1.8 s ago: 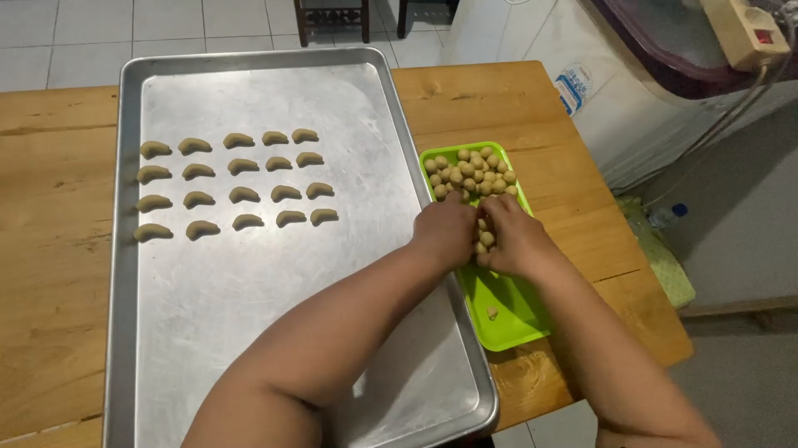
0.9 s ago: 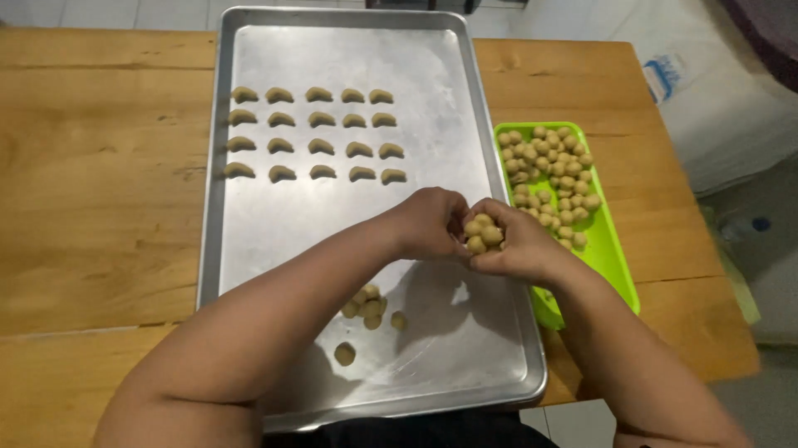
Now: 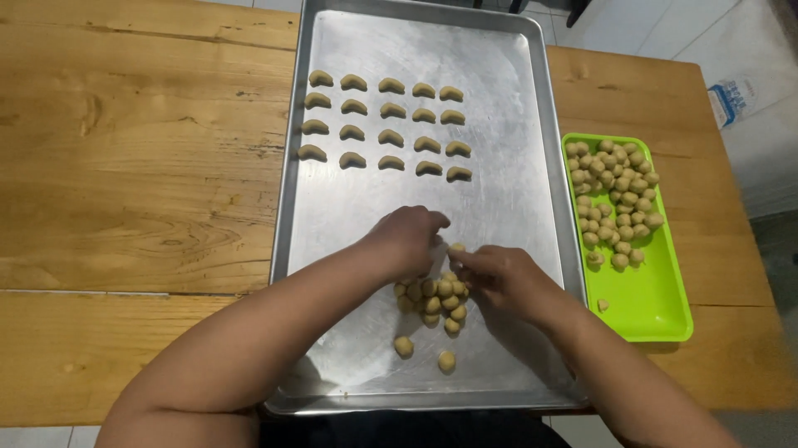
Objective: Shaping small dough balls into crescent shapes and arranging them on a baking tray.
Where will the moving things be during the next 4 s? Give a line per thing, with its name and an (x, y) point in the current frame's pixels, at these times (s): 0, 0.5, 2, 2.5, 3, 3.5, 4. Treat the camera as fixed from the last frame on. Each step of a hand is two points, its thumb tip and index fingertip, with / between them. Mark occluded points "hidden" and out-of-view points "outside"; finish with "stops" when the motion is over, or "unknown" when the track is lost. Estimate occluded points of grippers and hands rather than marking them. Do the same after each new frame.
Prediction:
small dough piece: hidden (444, 242) (452, 249) (456, 247) (459, 246) (457, 249) (456, 253)
left hand: (435, 261)/(442, 229) (414, 172)/(481, 198) (402, 177)/(502, 162) (428, 193)/(496, 188) (404, 176)/(489, 178) (414, 298)/(457, 194) (402, 174)/(482, 169)
right hand: (465, 282)/(452, 256) (457, 241)/(448, 149) (427, 246)/(495, 169) (396, 341)/(457, 205) (430, 219)/(500, 156) (442, 246)/(491, 173) (422, 244)/(479, 169)

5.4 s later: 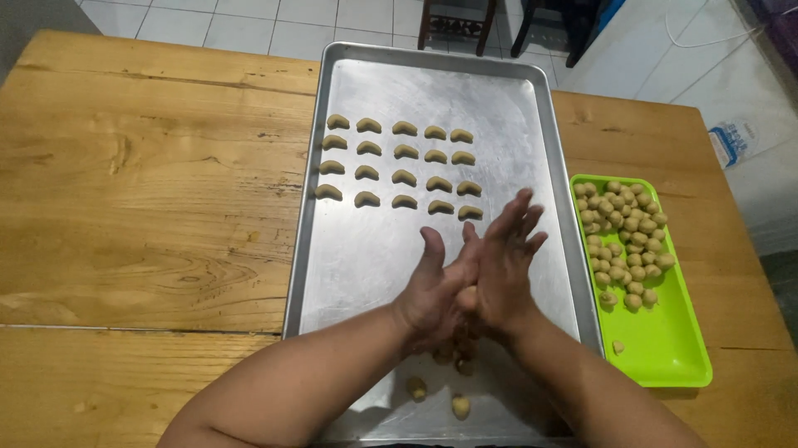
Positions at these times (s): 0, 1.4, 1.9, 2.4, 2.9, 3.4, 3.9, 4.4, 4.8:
small dough piece: hidden hidden (454, 295) (458, 287) (456, 287) (484, 197) (499, 149) (484, 141) (492, 141)
left hand: (417, 231)/(495, 217) (436, 217)/(511, 200) (425, 232)/(498, 205) (406, 219)/(497, 219) (440, 221)/(461, 197) (460, 237)/(463, 210) (481, 250)/(474, 227) (480, 257)/(481, 241) (467, 236)/(466, 222)
right hand: (457, 292)/(515, 208) (447, 334)/(488, 219) (447, 323)/(487, 218) (459, 275)/(502, 192) (463, 299)/(459, 279) (466, 287)/(459, 287) (502, 157)/(502, 145) (485, 146)/(485, 137) (496, 212)/(500, 209)

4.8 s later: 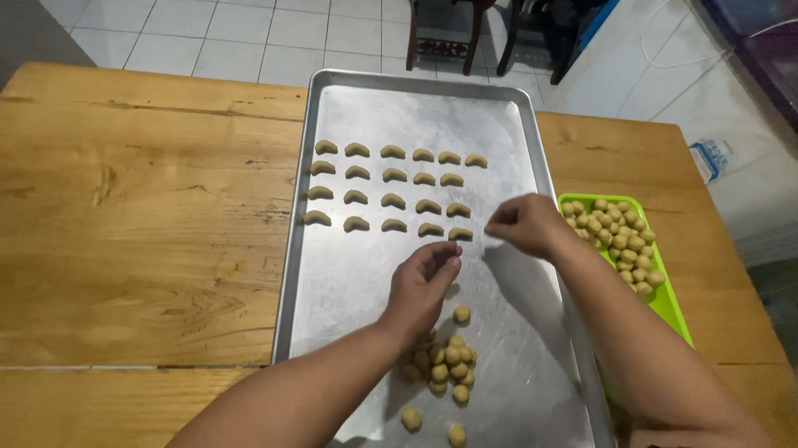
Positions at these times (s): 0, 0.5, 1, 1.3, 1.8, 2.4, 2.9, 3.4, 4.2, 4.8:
left hand: (458, 259)/(456, 245) (454, 252)/(467, 254) (416, 258)/(495, 246) (419, 260)/(498, 248) (413, 251)/(485, 270) (412, 256)/(493, 257) (409, 398)/(476, 256) (409, 244)/(482, 254) (406, 394)/(451, 255) (400, 255)/(486, 268)
right hand: (487, 232)/(490, 228) (446, 297)/(445, 281) (430, 307)/(484, 228) (451, 296)/(496, 232) (423, 395)/(459, 275) (419, 406)/(463, 280) (434, 345)/(491, 249) (432, 308)/(495, 230) (439, 360)/(489, 248) (479, 318)/(498, 217)

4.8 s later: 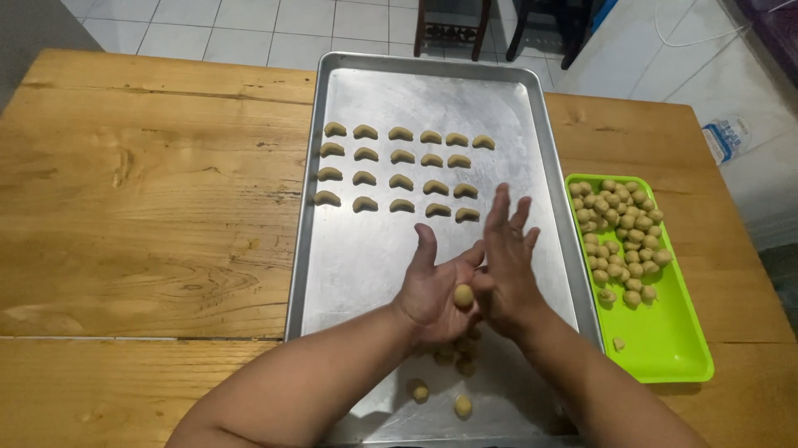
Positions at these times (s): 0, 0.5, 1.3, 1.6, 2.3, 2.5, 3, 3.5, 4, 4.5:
small dough piece: (464, 296) hidden hidden hidden (450, 300) (452, 286) (452, 291) (490, 220) (512, 178) (505, 144)
left hand: (405, 232)/(490, 244) (431, 234)/(493, 248) (421, 236)/(486, 224) (427, 239)/(494, 214) (423, 217)/(493, 215) (409, 211)/(514, 212) (420, 229)/(467, 220) (472, 249)/(467, 215) (475, 251)/(450, 219) (483, 268)/(460, 229)
right hand: (482, 289)/(502, 193) (416, 391)/(452, 261) (465, 290)/(510, 197) (467, 291)/(512, 195) (430, 329)/(475, 225) (446, 282)/(496, 196) (462, 298)/(458, 278) (475, 294)/(469, 290) (515, 187)/(517, 175) (508, 147)/(507, 140)

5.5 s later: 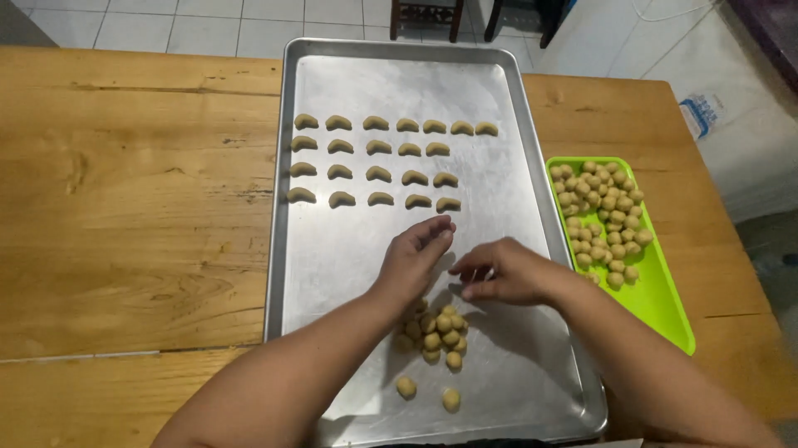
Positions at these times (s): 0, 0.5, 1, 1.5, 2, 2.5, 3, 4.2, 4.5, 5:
left hand: (450, 232)/(448, 216) (458, 239)/(455, 228) (411, 212)/(487, 234) (395, 224)/(464, 239) (403, 365)/(457, 222) (395, 218)/(464, 219) (397, 220)/(459, 247) (395, 224)/(468, 221) (394, 231)/(464, 226) (404, 210)/(470, 220)
right hand: (464, 294)/(457, 277) (460, 336)/(447, 322) (450, 272)/(443, 219) (414, 379)/(445, 253) (421, 320)/(467, 212) (435, 281)/(489, 184) (409, 370)/(439, 254) (442, 295)/(483, 190) (453, 282)/(498, 185) (406, 370)/(429, 238)

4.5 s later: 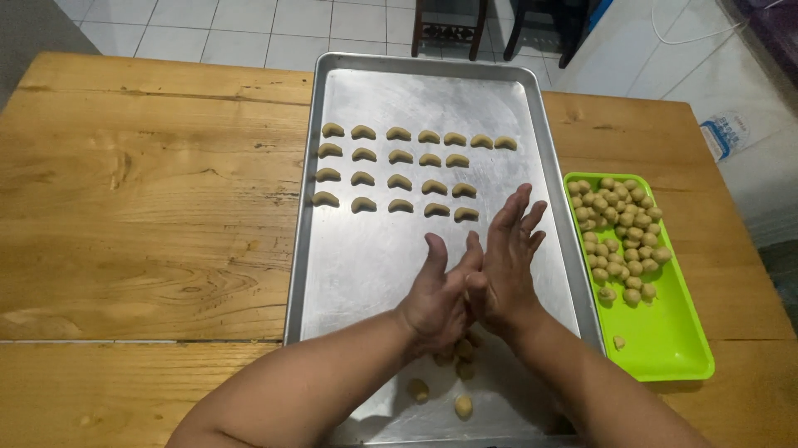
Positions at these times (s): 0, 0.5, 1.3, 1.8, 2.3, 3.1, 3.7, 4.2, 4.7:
small dough piece: hidden hidden (458, 308) hidden hidden hidden (458, 289) (465, 285) (470, 281)
left hand: (415, 237)/(481, 236) (425, 218)/(488, 230) (414, 229)/(493, 216) (423, 224)/(504, 232) (425, 203)/(496, 211) (426, 223)/(478, 219) (410, 228)/(479, 234) (477, 247)/(484, 235) (462, 243)/(456, 225)
right hand: (471, 288)/(516, 197) (422, 373)/(448, 246) (435, 309)/(471, 236) (428, 299)/(472, 221) (436, 288)/(475, 221) (450, 355)/(471, 235) (457, 311)/(463, 277) (477, 305)/(471, 301) (470, 289)/(472, 276)

